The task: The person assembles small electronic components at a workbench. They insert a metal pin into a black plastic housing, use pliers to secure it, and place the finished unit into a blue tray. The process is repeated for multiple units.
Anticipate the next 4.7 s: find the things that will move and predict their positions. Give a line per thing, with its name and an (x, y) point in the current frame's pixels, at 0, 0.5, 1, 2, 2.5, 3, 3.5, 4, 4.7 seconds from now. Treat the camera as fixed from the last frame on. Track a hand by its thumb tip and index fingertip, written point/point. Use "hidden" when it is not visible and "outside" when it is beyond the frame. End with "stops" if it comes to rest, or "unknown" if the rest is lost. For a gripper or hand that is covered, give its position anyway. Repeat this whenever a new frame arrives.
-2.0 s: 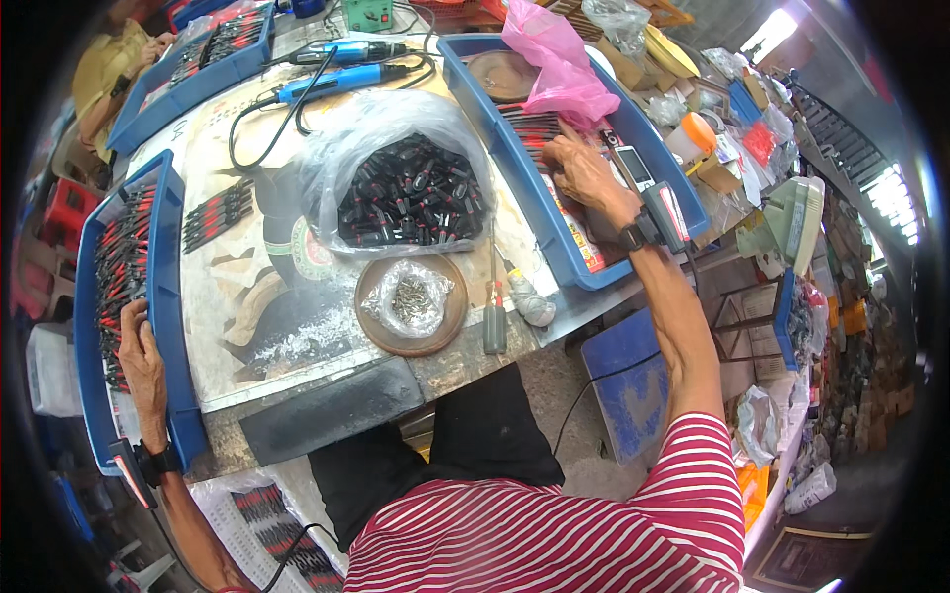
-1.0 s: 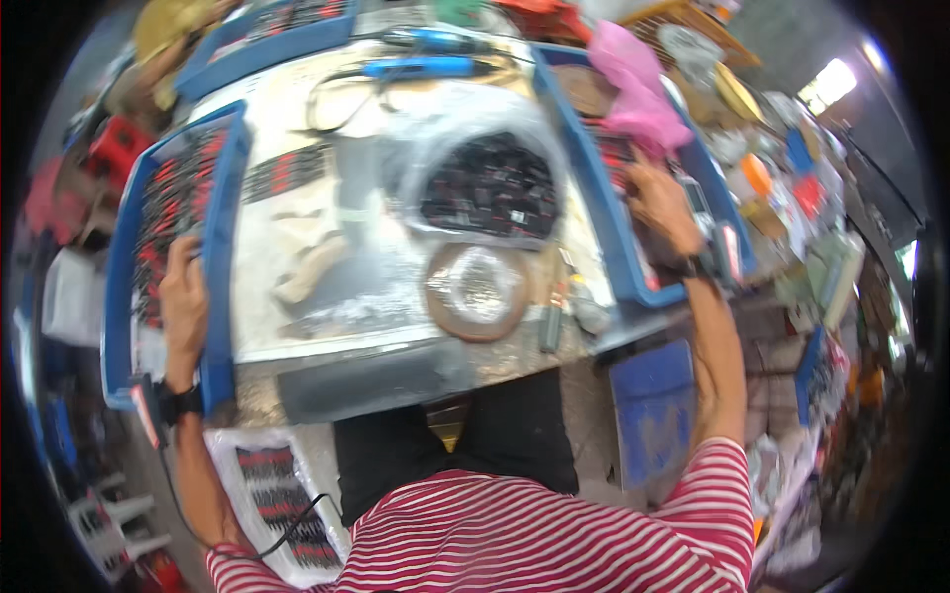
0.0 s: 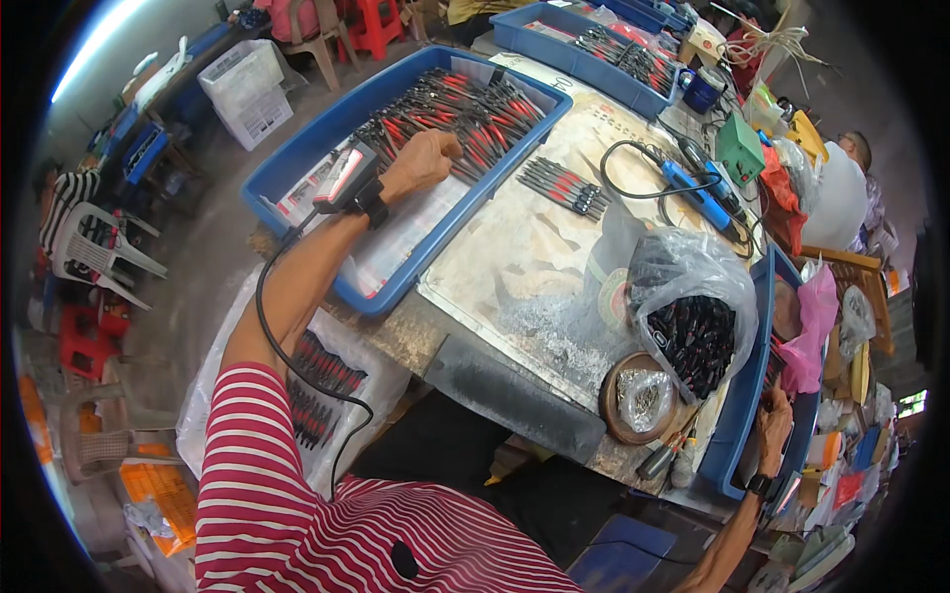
slim black and red plastic arm: hidden hidden hidden hidden hidden hidden hidden (517, 129) (606, 449)
slim black and red plastic arm: hidden hidden hidden hidden hidden hidden hidden (794, 397) (622, 501)
left hand: (444, 163)/(456, 154) (446, 179)/(462, 167) (449, 185)/(464, 174) (444, 189)/(450, 187) (411, 211)/(420, 204) (423, 205)/(432, 201) (427, 187)/(430, 179) (509, 140)/(504, 137) (594, 457)/(611, 443)
right hand: (768, 403)/(770, 396) (783, 394)/(787, 392) (781, 397)/(784, 398) (776, 401)/(780, 400) (782, 397)/(786, 395) (786, 393)/(788, 395) (790, 388)/(791, 394) (784, 406)/(788, 406) (600, 478)/(614, 477)

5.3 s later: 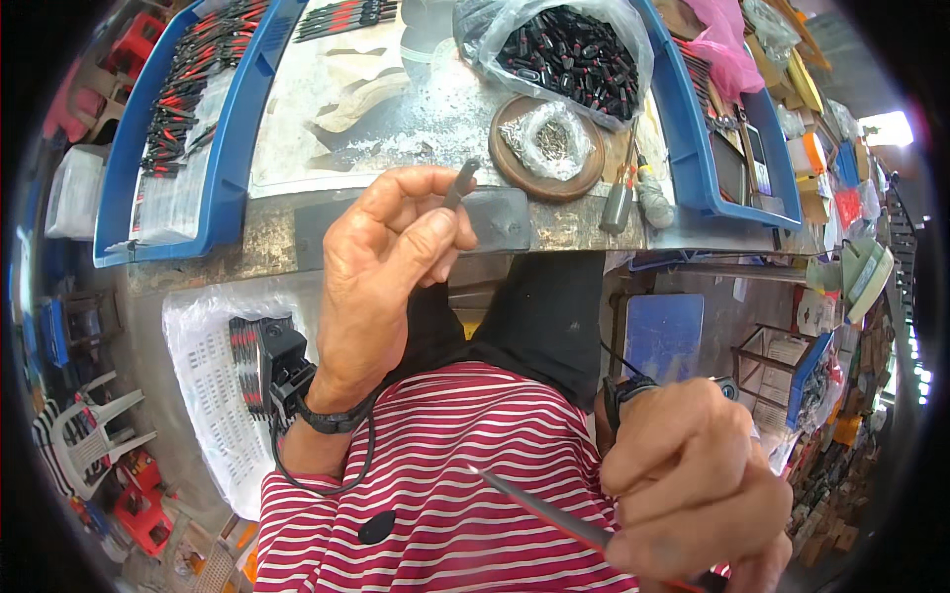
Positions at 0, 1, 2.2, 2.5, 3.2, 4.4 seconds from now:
slim black and red plastic arm: (456, 193) (449, 226) (438, 289) (457, 270) (468, 294) (467, 293)
slim black and red plastic arm: (586, 532) (630, 516) (515, 279) (524, 266) (487, 290) (480, 291)
left hand: (450, 211)/(456, 176) (453, 237)/(462, 221) (451, 241)/(462, 238) (463, 247)/(465, 243) stops
right hand: outside (619, 568)/(617, 533) (506, 268)/(492, 254) (511, 280)/(501, 230) (482, 279)/(480, 213) (474, 277)/(474, 217)

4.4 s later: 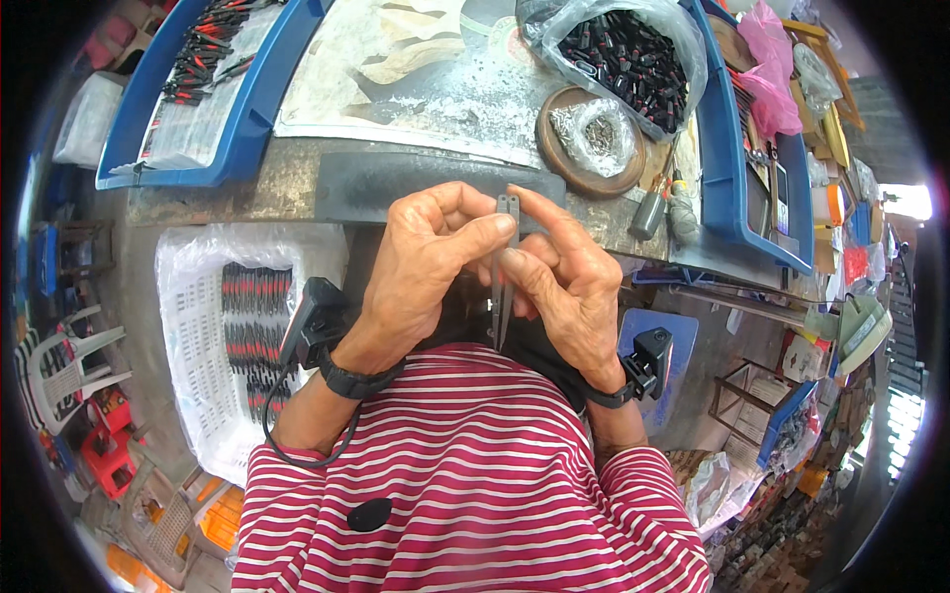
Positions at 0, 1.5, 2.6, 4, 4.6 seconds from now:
slim black and red plastic arm: (497, 270) (560, 281) (540, 234) hidden hidden
slim black and red plastic arm: (509, 270) (568, 285) (546, 237) hidden hidden
left hand: (507, 218)/(503, 223) (580, 285)/(564, 285) (564, 243)/(556, 224) (572, 256)/(565, 244) (530, 216)/(537, 201)
right hand: (506, 255)/(515, 194) (628, 214)/(592, 190) (575, 220)/(561, 206) (605, 241)/(610, 218) (578, 248)/(573, 228)

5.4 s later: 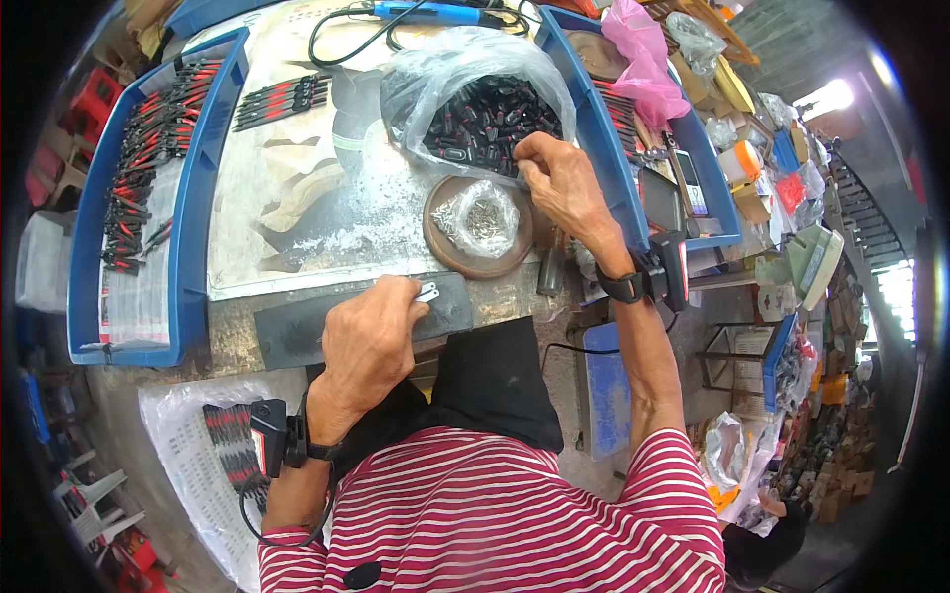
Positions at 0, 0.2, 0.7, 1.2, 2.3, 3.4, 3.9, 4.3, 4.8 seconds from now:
small black plastic housing cap: hidden hidden (496, 146) (488, 227) (444, 285) (452, 382) (455, 395) (456, 375) (458, 264)
left hand: (417, 306)/(414, 292) (415, 302)/(412, 287) (412, 303)/(409, 289) (425, 305)/(419, 289) (426, 308)/(418, 296) (442, 397)/(434, 382) (449, 406)/(437, 400) (441, 386)/(435, 382) (433, 285)/(428, 265)
right hand: (525, 160)/(522, 152) (498, 155)/(511, 155) (497, 140)/(507, 141) (489, 226)/(485, 213) (471, 267)/(461, 270) (457, 387)/(454, 373) (460, 400)/(457, 387) (457, 379)/(451, 363) (476, 282)/(478, 243)

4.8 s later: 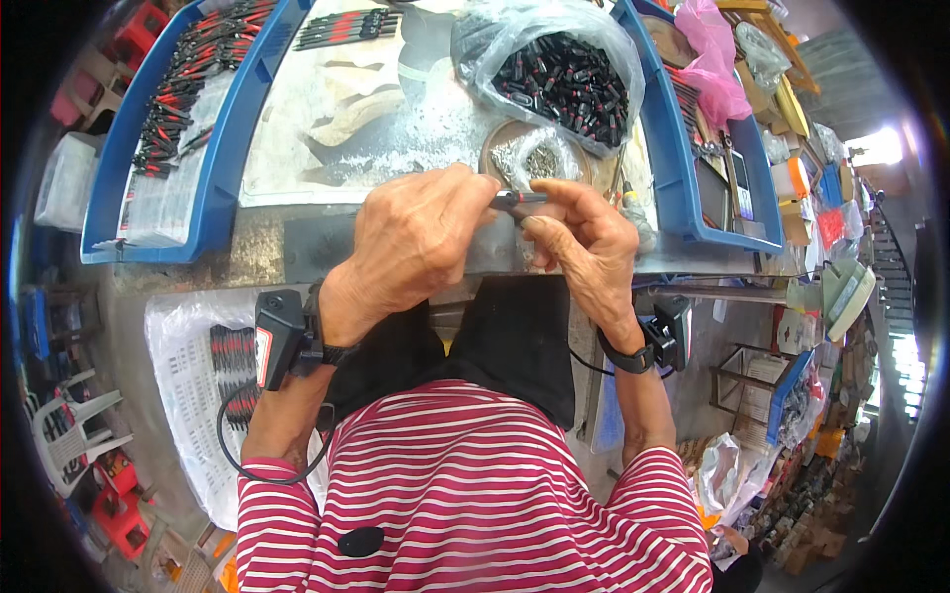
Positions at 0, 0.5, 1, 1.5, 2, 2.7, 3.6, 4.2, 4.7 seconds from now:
slim black and red plastic arm: hidden hidden hidden (478, 249) (481, 286) (470, 265) (456, 239) (457, 236) (467, 239)
slim black and red plastic arm: hidden hidden hidden (480, 255) (483, 290) (472, 269) (457, 242) (458, 239) (468, 241)
small black plastic housing cap: (514, 199) (477, 122) (475, 187) (501, 251) (501, 286) (506, 278) (475, 236) (474, 228) (484, 228)
left hand: (485, 214)/(485, 190) (439, 143)/(452, 110) (453, 200)/(461, 178) (473, 255)/(472, 242) (474, 292)/(474, 285) (493, 293)/(489, 275) (460, 249)/(463, 228) (456, 246)/(455, 230) (475, 250)/(472, 235)
right hand: (529, 222)/(535, 185) (541, 210)/(539, 183) (544, 213)/(537, 197) (518, 253)/(504, 242) (508, 292)/(500, 286) (510, 286)/(508, 268) (545, 174)/(546, 170) (552, 170)/(557, 170) (555, 170)/(558, 173)

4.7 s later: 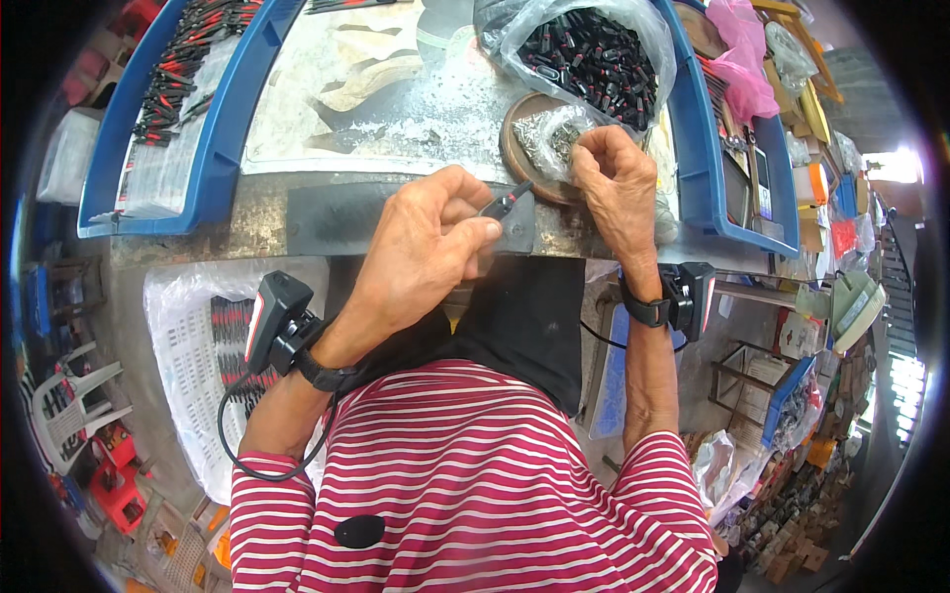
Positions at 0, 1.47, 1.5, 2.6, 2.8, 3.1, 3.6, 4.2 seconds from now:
slim black and red plastic arm: (484, 215) hidden hidden (473, 217) (486, 217) (487, 226) (488, 241) (486, 247)
slim black and red plastic arm: (485, 218) hidden hidden (476, 220) (489, 220) (489, 229) (491, 244) (488, 251)
small black plastic housing cap: (503, 205) (511, 190) (511, 190) (509, 200) (505, 210) (507, 212) (513, 220) (518, 225)
tiny metal pin: (573, 145) hidden hidden hidden hidden hidden (514, 211) (519, 217)
left hand: (493, 227)/(489, 211) (492, 207)/(494, 187) (493, 207)/(494, 186) (498, 220)/(492, 205) (505, 222)/(498, 212) (509, 205)/(499, 216) (507, 204)/(505, 222) (511, 204)/(511, 224)
right hand: (579, 149)/(581, 152) (527, 193)/(536, 179) (525, 193)/(537, 179) (517, 192)/(512, 181) (524, 191)/(510, 190) (519, 193)/(507, 196) (525, 198)/(515, 197) (532, 202)/(521, 201)

